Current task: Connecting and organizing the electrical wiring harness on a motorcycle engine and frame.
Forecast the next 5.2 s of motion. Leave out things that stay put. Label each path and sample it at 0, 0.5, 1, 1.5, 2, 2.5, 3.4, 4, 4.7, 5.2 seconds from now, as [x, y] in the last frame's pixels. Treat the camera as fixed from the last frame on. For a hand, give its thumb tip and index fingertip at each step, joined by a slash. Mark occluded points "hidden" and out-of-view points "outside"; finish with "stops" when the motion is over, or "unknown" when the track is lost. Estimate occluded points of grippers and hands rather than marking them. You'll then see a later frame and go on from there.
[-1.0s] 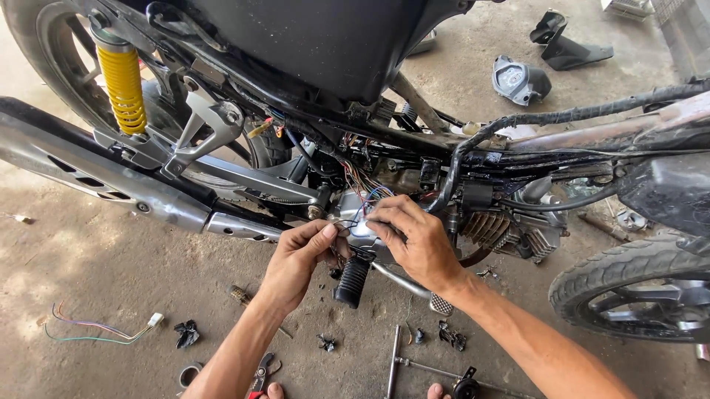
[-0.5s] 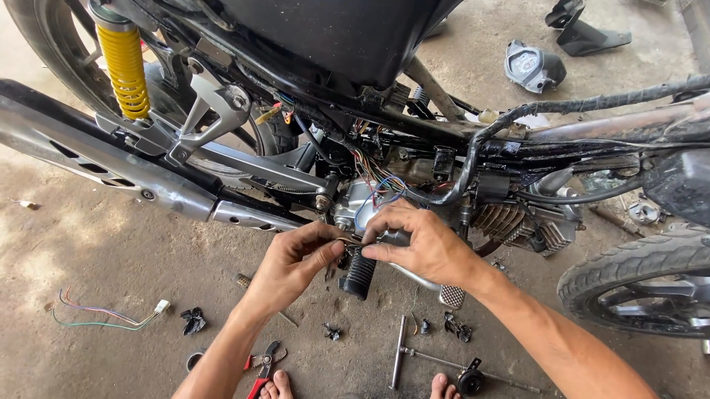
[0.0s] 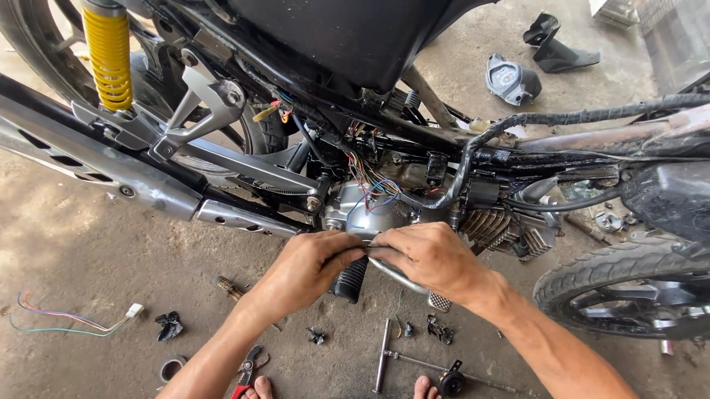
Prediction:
thin black wire piece: [365, 246] [355, 192] [374, 184] [370, 189] [372, 188] [377, 188] [368, 187] hidden hidden hidden
left hand: [361, 251]/[367, 248] [356, 196]/[358, 190] [370, 193]/[376, 188] [365, 192]/[373, 187] [365, 191]/[373, 185] [369, 192]/[372, 191] [363, 186]/[367, 183] [364, 188]/[367, 182] [363, 188]/[367, 183] [356, 189]/[361, 187]
right hand: [377, 254]/[373, 248] [389, 198]/[381, 196] [387, 185]/[385, 179] [391, 195]/[383, 190] [385, 188]/[382, 186] [388, 189]/[385, 179] [388, 201]/[383, 177] [383, 197]/[385, 177] [386, 191]/[377, 182] [378, 189]/[371, 177]

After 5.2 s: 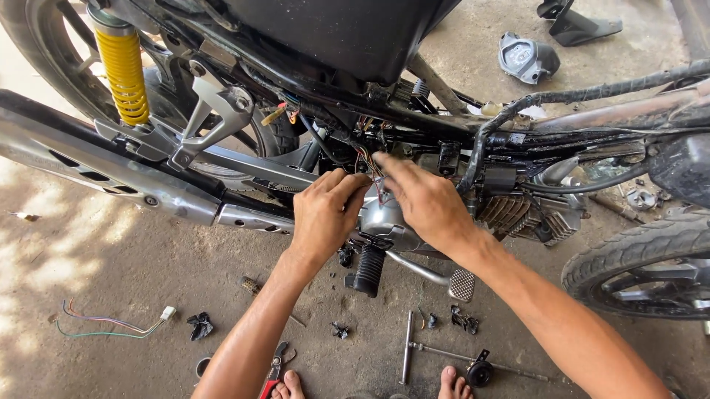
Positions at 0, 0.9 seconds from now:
left hand: [363, 185]/[367, 183] [338, 174]/[339, 175]
right hand: [385, 184]/[377, 172] [377, 202]/[377, 193]

